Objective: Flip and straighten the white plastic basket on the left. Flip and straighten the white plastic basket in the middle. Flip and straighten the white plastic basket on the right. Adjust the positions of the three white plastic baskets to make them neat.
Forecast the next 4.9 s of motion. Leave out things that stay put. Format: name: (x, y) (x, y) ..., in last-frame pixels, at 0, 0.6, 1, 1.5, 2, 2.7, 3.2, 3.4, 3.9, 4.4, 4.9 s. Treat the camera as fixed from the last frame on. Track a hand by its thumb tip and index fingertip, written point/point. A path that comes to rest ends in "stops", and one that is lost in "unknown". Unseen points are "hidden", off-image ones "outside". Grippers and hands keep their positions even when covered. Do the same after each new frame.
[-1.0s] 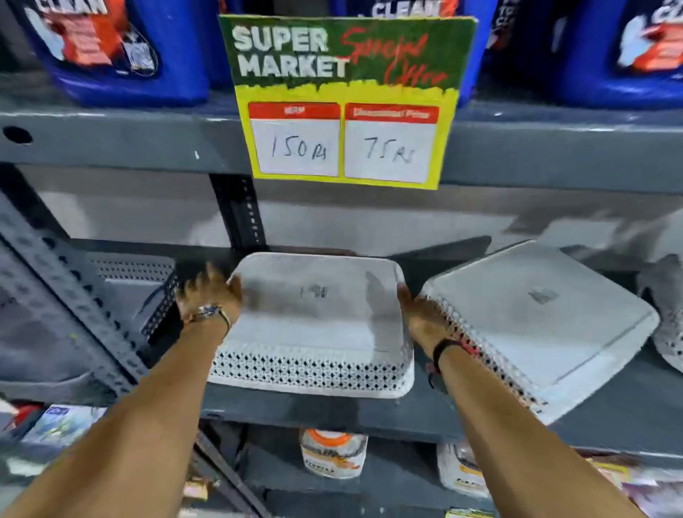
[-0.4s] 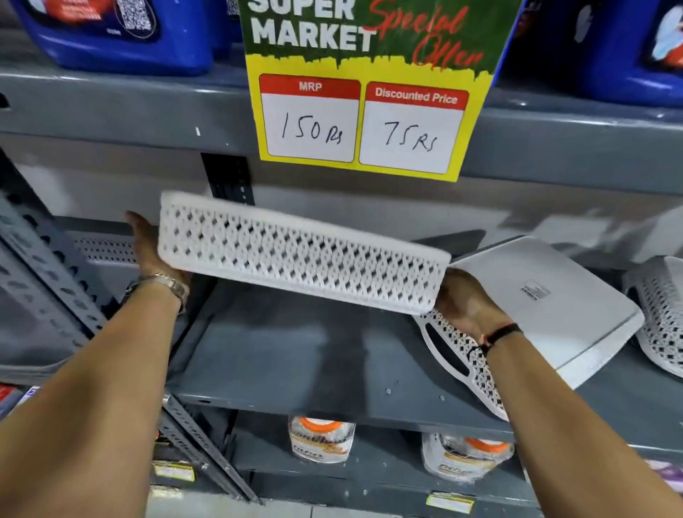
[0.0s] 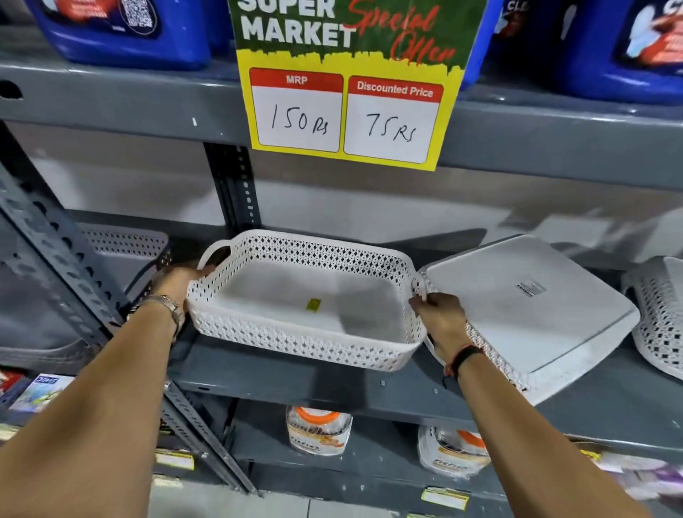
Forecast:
white plastic basket: (307, 301) (306, 316) (247, 309) stops
white plastic basket: (528, 315) (528, 315) (523, 320) (531, 317) (566, 304) (520, 344) (486, 337) (486, 337) (486, 337) (486, 337) (480, 336)
white plastic basket: (662, 313) (662, 313) (662, 313) (662, 313) (662, 313) (662, 313) (662, 313) outside outside outside outside
left hand: (212, 271)/(210, 271) (234, 260)/(213, 254) (436, 263)/(425, 274) (454, 270)/(423, 300) (487, 250)/(513, 271) (452, 279)/(426, 279) outside/(650, 270) outside/(656, 287) (659, 248)/(670, 264) (681, 341)/(673, 347) (617, 283)/(590, 276)
right hand: (414, 304)/(413, 315) (428, 289)/(434, 290) (589, 263)/(587, 272) (609, 266)/(596, 273) (671, 305)/(655, 303) (657, 335)/(661, 309) outside outside outside outside outside

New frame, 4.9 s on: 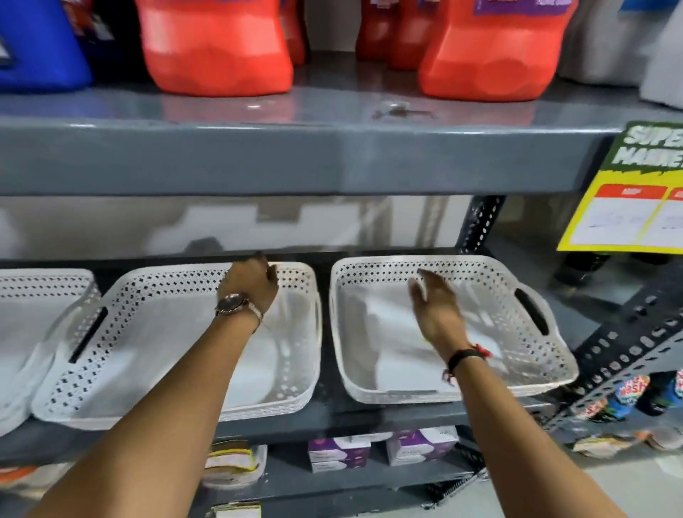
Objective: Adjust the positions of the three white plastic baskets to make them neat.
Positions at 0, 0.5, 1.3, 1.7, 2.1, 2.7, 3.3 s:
white plastic basket: (27, 342) outside (28, 338) (37, 333) (25, 348) (18, 350) (15, 350)
white plastic basket: (187, 344) (237, 342) (237, 323) (236, 321) (232, 338) (231, 346) (232, 345)
white plastic basket: (443, 328) (415, 327) (406, 302) (408, 300) (415, 320) (420, 331) (418, 331)
left hand: (262, 270)/(250, 267) (92, 319)/(67, 309) (94, 308)/(100, 280) (95, 302)/(104, 274) (77, 328)/(87, 292) (72, 335)/(80, 298) (76, 334)/(81, 297)
right hand: (402, 283)/(411, 275) (312, 309)/(333, 290) (324, 298)/(319, 269) (322, 295)/(321, 267) (321, 312)/(320, 281) (328, 325)/(324, 289) (326, 326)/(322, 287)

